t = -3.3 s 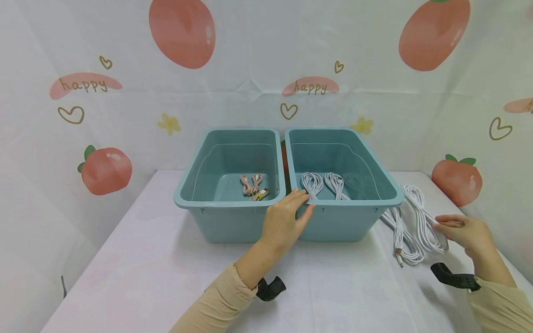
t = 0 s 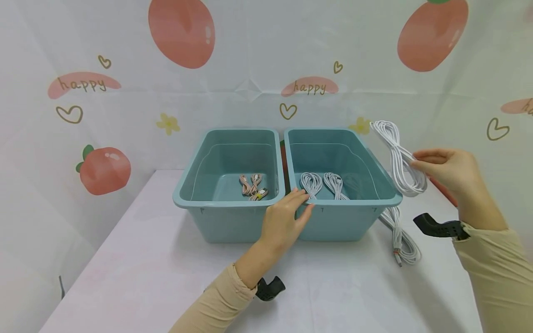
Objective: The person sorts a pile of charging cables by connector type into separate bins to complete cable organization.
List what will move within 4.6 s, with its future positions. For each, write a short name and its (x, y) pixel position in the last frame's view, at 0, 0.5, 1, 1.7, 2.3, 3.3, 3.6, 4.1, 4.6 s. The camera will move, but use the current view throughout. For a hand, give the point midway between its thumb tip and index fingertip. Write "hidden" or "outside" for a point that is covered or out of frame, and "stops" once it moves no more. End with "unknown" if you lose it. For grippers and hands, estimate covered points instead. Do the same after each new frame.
coiled white charging cable: (399, 157) (380, 150) (360, 146) (337, 145) (324, 146) (314, 150) (311, 151) (310, 153) (306, 183)
right hand: (408, 159) (389, 150) (369, 145) (346, 144) (333, 144) (322, 147) (320, 148) stops

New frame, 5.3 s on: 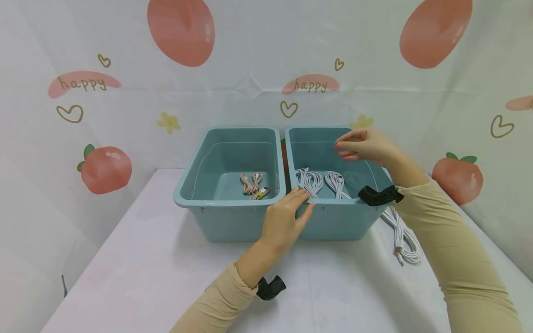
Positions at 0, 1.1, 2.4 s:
right hand: (335, 144) (417, 189) (409, 234)

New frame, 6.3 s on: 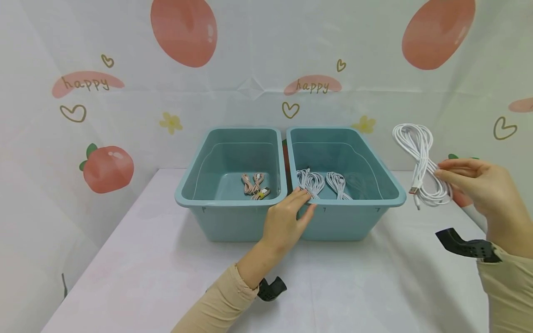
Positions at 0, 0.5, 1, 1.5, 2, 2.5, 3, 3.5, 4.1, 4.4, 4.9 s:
coiled white cable with USB plug: (422, 164) (415, 156) (401, 148) (385, 143) (367, 142) (354, 143) (342, 141) (337, 142) (334, 145) (332, 148) (331, 152)
right hand: (436, 170) (429, 162) (414, 154) (397, 146) (380, 144) (363, 143) (349, 141) (342, 140) (339, 143) (338, 146) (337, 149)

